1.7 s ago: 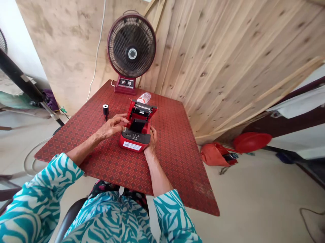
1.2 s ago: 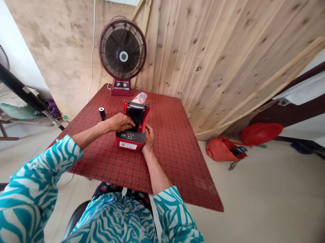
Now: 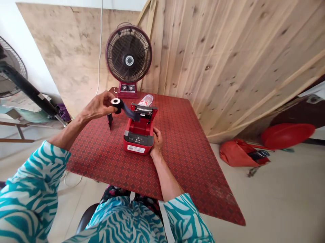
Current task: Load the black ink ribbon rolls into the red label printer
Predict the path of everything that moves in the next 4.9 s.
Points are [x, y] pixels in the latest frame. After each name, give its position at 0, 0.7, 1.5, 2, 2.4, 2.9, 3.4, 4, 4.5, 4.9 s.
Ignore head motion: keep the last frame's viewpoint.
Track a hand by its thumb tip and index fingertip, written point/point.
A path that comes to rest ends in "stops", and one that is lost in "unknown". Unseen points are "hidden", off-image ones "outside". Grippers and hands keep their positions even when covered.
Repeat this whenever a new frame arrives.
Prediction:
black ink ribbon roll: [135, 124] [121, 115] stops
black ink ribbon roll: [110, 117] [110, 117] [107, 115] [133, 124] [143, 127] [142, 130] stops
right hand: [153, 132]/[151, 128] [153, 133]/[152, 129] [153, 132]/[152, 129] [152, 132]/[151, 128] [152, 132]/[151, 127] [153, 132]/[151, 128] [153, 132]/[152, 128] [152, 132]/[151, 128] [152, 138]/[147, 130] [139, 154]/[134, 147]

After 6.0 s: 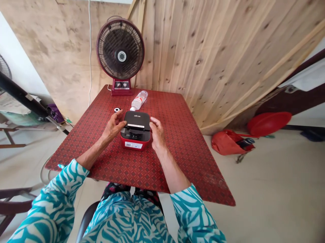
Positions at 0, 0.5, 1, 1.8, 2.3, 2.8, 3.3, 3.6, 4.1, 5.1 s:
black ink ribbon roll: [137, 125] [137, 125] [137, 125] [137, 125] [137, 125] [137, 125] [138, 124] [140, 123] [104, 113] [105, 120]
left hand: [126, 121]/[124, 110] [128, 122]/[127, 115] [125, 129]/[128, 116] [124, 131]/[128, 116] [125, 130]/[128, 118] [128, 124]/[130, 119] [141, 126]/[140, 126] [139, 127]/[141, 124] [107, 118]/[104, 111] [118, 113]/[119, 111]
right hand: [151, 121]/[151, 117] [150, 123]/[151, 116] [152, 126]/[148, 123] stops

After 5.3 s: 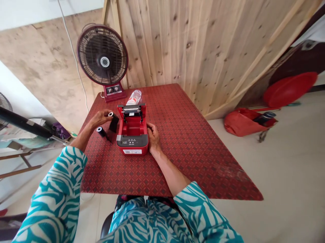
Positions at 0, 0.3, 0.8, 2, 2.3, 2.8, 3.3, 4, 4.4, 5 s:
black ink ribbon roll: [112, 117] [110, 119] [134, 126] [134, 134] [133, 132] [130, 134] [127, 133] stops
left hand: [114, 119]/[114, 116] [112, 121]/[113, 114] [133, 130]/[136, 123] [133, 137]/[135, 138] [132, 137]/[134, 137] [128, 147]/[132, 146] [129, 154]/[131, 148] [129, 157]/[130, 149] [121, 129]/[120, 121] [121, 134]/[123, 125]

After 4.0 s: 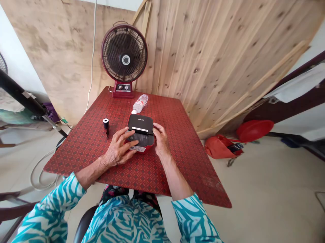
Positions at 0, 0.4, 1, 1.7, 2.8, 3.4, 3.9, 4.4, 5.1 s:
black ink ribbon roll: [144, 128] [144, 128] [144, 128] [144, 128] [144, 128] [142, 126] [144, 127] [122, 104] [118, 114]
left hand: [134, 151]/[137, 144] [130, 124]/[128, 117] [129, 128]/[131, 121] [127, 133]/[132, 120] [132, 133]/[136, 133] [138, 127]/[140, 124] [139, 127]/[141, 123] [120, 109]/[119, 101] [118, 112]/[115, 107]

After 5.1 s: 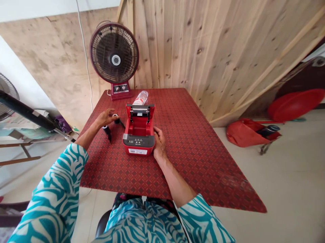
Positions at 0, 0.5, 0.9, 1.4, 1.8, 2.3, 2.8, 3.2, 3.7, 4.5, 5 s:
black ink ribbon roll: [106, 129] [106, 128] [131, 120] [139, 129] [140, 131] [141, 131] [139, 129] stops
left hand: [116, 117]/[114, 112] [109, 132]/[108, 127] [131, 126]/[131, 115] [138, 131]/[141, 128] [140, 133]/[142, 132] [140, 136]/[140, 137] [140, 142]/[141, 142] [140, 143]/[141, 144] [139, 145]/[142, 146] [129, 128]/[126, 122] [130, 130]/[127, 121]
right hand: [154, 132]/[151, 127] [154, 132]/[151, 127] [154, 132]/[151, 127] [154, 131]/[150, 126] [153, 131]/[151, 127] [153, 131]/[151, 127] [153, 132]/[151, 127] [154, 123]/[151, 120] [155, 109]/[150, 109] [152, 125]/[152, 121] [151, 126]/[152, 117]

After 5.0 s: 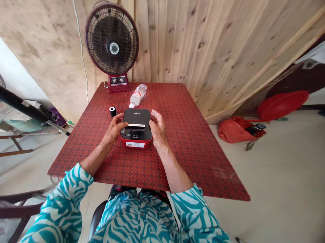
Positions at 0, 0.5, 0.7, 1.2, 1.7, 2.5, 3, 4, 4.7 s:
black ink ribbon roll: [113, 111] [113, 111] [113, 111] [113, 111] [113, 111] [113, 111] [113, 111] [112, 111] [109, 101]
black ink ribbon roll: [136, 125] [136, 125] [136, 125] [136, 125] [136, 125] [136, 122] [112, 105] [110, 117] [110, 117]
left hand: [128, 123]/[125, 114] [123, 129]/[125, 117] [123, 129]/[126, 116] [123, 130]/[124, 117] [123, 126]/[126, 122] [135, 125]/[136, 127] [114, 109]/[111, 101] [111, 111]/[110, 106] [110, 103]/[108, 97]
right hand: [149, 120]/[151, 111] [152, 120]/[149, 114] [154, 120]/[150, 114] [154, 122]/[150, 118] stops

